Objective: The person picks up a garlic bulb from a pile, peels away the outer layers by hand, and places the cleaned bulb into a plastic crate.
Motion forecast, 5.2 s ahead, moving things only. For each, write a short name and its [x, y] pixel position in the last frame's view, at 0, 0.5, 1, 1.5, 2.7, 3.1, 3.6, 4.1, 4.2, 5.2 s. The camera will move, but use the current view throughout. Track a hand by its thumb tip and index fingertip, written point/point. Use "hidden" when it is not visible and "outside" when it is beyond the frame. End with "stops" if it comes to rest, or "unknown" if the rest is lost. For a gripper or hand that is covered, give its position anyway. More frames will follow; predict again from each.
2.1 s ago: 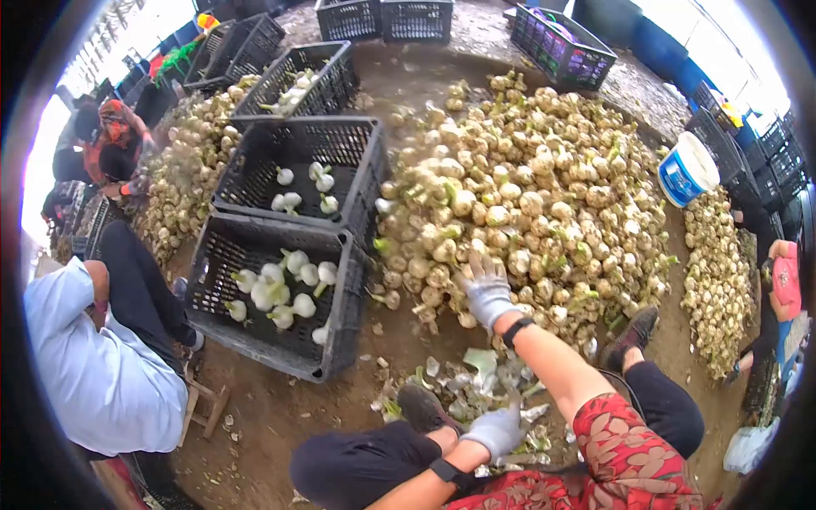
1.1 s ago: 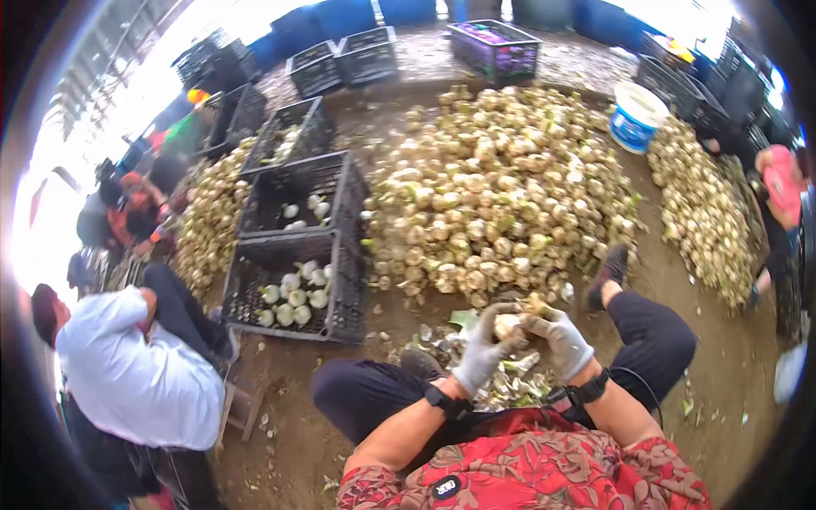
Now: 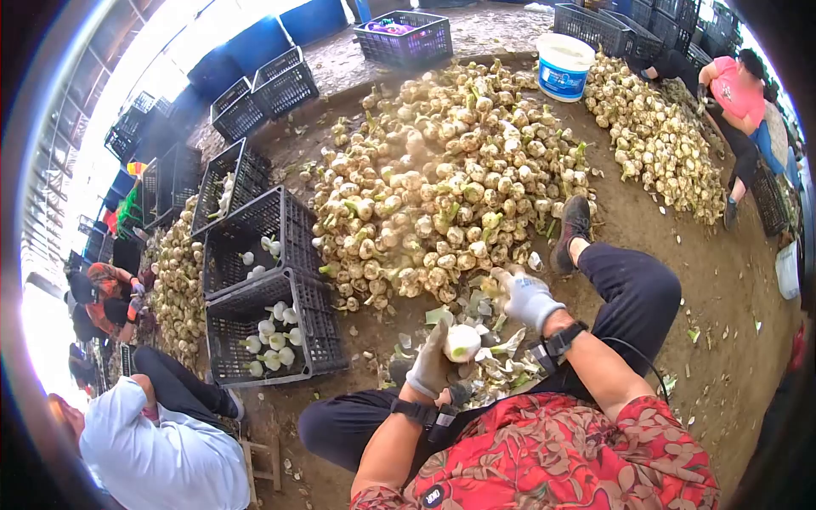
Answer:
garlic bulb: [462, 342] [446, 324] [445, 312] [447, 322] [449, 333] [465, 349] [462, 294] [459, 308] [457, 317] [283, 333]
left hand: [436, 317]/[477, 326] [426, 312]/[452, 309] [427, 311]/[437, 297] [414, 308]/[440, 310] [421, 311]/[437, 309] [431, 322]/[454, 306] [438, 316]/[447, 323] [414, 310]/[411, 302] [404, 311]/[404, 308] [440, 323]/[440, 323]
right hand: [498, 301]/[498, 272] [455, 322]/[452, 314] [461, 307]/[457, 305] [470, 309]/[466, 304] [459, 321]/[457, 311] [457, 320]/[452, 307] [456, 274]/[446, 276] [420, 308]/[411, 300] [410, 312]/[402, 304] [407, 281]/[396, 279]

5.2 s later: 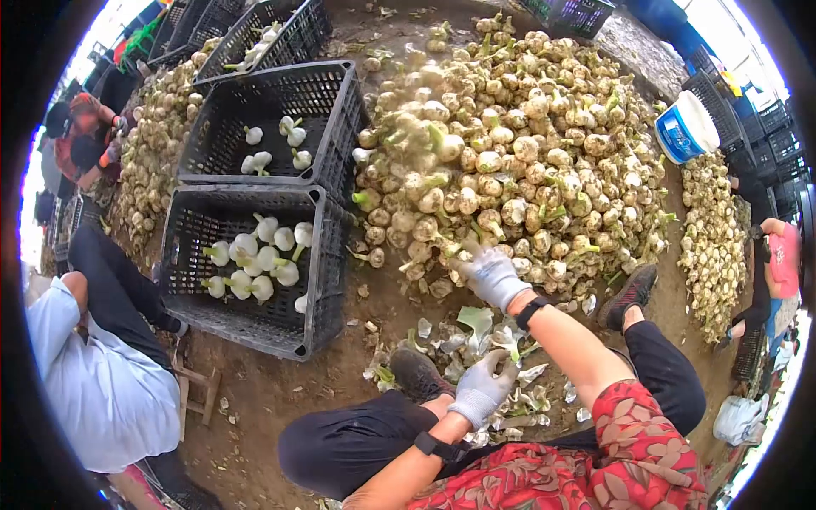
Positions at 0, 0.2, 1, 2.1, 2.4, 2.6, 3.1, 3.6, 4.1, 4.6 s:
garlic bulb: [462, 264] [476, 273] [588, 387] [560, 410] [547, 411] [548, 421] [559, 401] [561, 394] [559, 411] [565, 420]
left hand: [517, 366]/[506, 356] [504, 348]/[478, 322] [586, 398]/[575, 364] [557, 412]/[558, 395] [568, 416]/[564, 414] [557, 420]/[550, 410] [554, 380]/[560, 382] [550, 385]/[555, 362] [556, 397]/[561, 376] [566, 417]/[568, 387]
right hand: [475, 275]/[462, 264] [482, 266]/[481, 259] [608, 399]/[598, 384] [595, 388]/[588, 382] [561, 356]/[551, 350] [581, 347]/[571, 342] [578, 405]/[571, 399] [583, 412]/[579, 391] [593, 411]/[579, 405] [584, 375]/[579, 369]

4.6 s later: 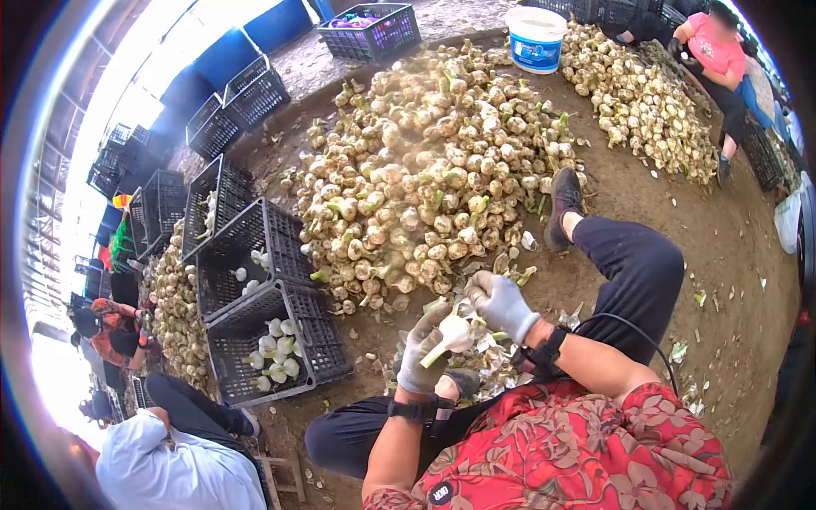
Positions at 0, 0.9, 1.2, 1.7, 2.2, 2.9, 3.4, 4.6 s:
garlic bulb: [455, 334] [452, 348] [453, 345] [451, 327] [458, 332] [452, 316] [437, 337] [445, 325]
left hand: [437, 328]/[447, 308] [438, 337]/[458, 324] [445, 343]/[455, 323] [452, 339]/[443, 312] [453, 331]/[450, 321] [438, 324]/[435, 317] [434, 341]/[470, 328] [422, 301]/[452, 307]
right hand: [469, 294]/[468, 293] [470, 321]/[470, 329] [477, 320]/[469, 324] [475, 314]/[471, 300] [472, 335]/[460, 312] [485, 333]/[472, 301] [490, 322]/[473, 309] [466, 286]/[465, 284]

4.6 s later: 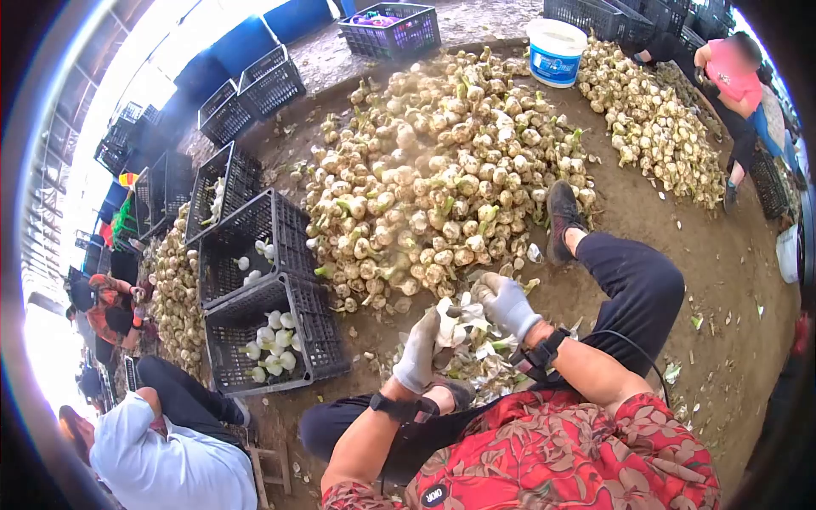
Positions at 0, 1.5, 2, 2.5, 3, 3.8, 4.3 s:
garlic bulb: [445, 330] [242, 250] stops
garlic bulb: hidden hidden hidden hidden [435, 246] [445, 295] [469, 291]
left hand: [431, 306]/[459, 314] [419, 301]/[423, 293] [394, 305]/[398, 300] [356, 258]/[360, 254] [390, 267]/[374, 249] [457, 311]/[444, 279] [463, 293]/[472, 274]
right hand: [473, 294]/[472, 292] [432, 292]/[408, 287] [401, 297]/[377, 301] [390, 268]/[399, 256] [433, 244]/[433, 238] [471, 287]/[461, 285] [485, 287]/[481, 279]

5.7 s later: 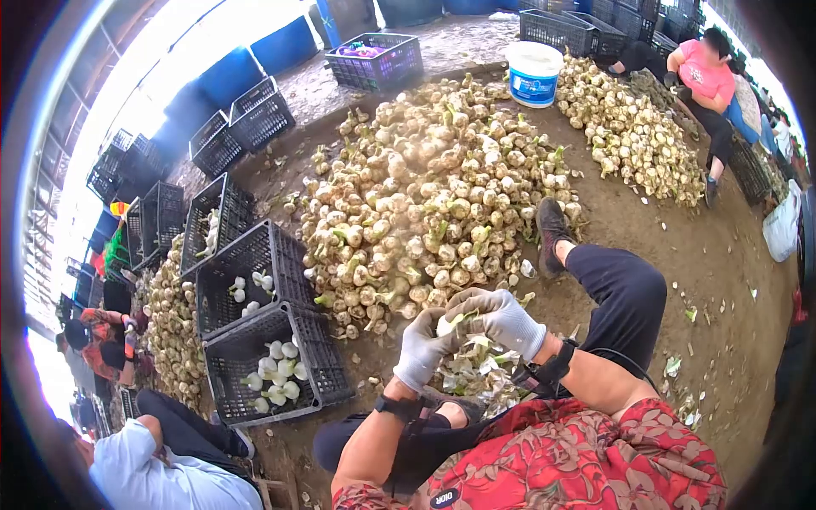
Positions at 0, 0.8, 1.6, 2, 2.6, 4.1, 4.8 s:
garlic bulb: [447, 328] [455, 329] [427, 329] [403, 338] [411, 326] [426, 356] [432, 368]
garlic bulb: hidden hidden hidden hidden [472, 256] [415, 317] [443, 341]
left hand: [461, 334]/[450, 314] [462, 335]/[451, 298] [411, 316]/[420, 308] [395, 323]/[393, 311] [410, 306]/[407, 301] [399, 323]/[420, 313] [420, 331]/[453, 333]
right hand: [460, 331]/[449, 319] [470, 326]/[465, 306] [466, 310]/[464, 309] [430, 356]/[408, 326] [461, 255]/[469, 262] [443, 329]/[435, 317] [475, 293]/[461, 268]

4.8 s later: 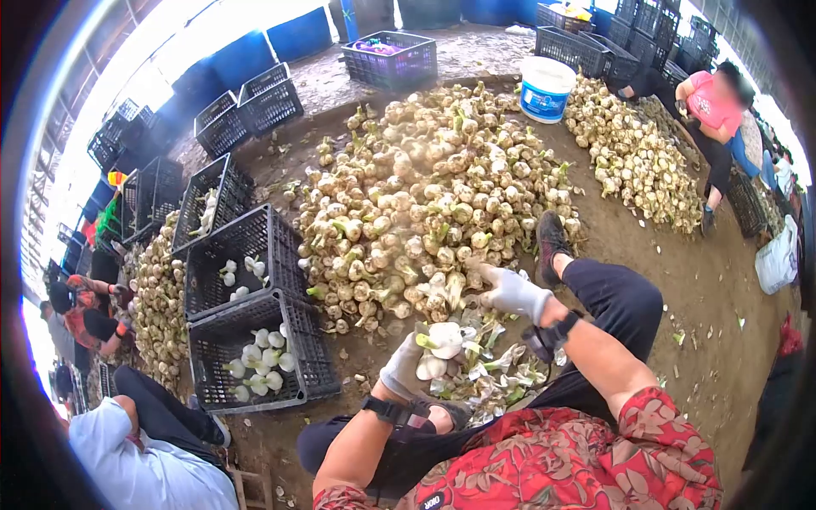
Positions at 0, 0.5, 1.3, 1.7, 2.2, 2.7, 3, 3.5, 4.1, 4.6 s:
garlic bulb: [431, 366] [431, 367] [443, 369] [435, 336] [449, 339] [461, 331] [476, 333] [490, 353] [472, 335] [464, 340]
garlic bulb: [445, 339] [447, 343] [468, 352] [469, 324] [477, 325] [507, 282] [500, 304] [511, 313] [486, 298] [474, 304]
left hand: [422, 327]/[454, 332] [426, 327]/[459, 336] [464, 361]/[478, 341] [462, 322]/[454, 304] [460, 329]/[464, 318] [482, 315]/[467, 285] [507, 320]/[489, 286] [510, 326]/[501, 298] [461, 285]/[494, 302] [473, 304]/[477, 292]
right hand: [478, 295]/[465, 268] [468, 330]/[455, 325] [472, 315]/[458, 284] [470, 346]/[466, 299] [479, 344]/[468, 291] [509, 298]/[507, 268] [515, 300]/[503, 293] [531, 309]/[520, 296] [506, 294]/[497, 288] [494, 292]/[489, 291]

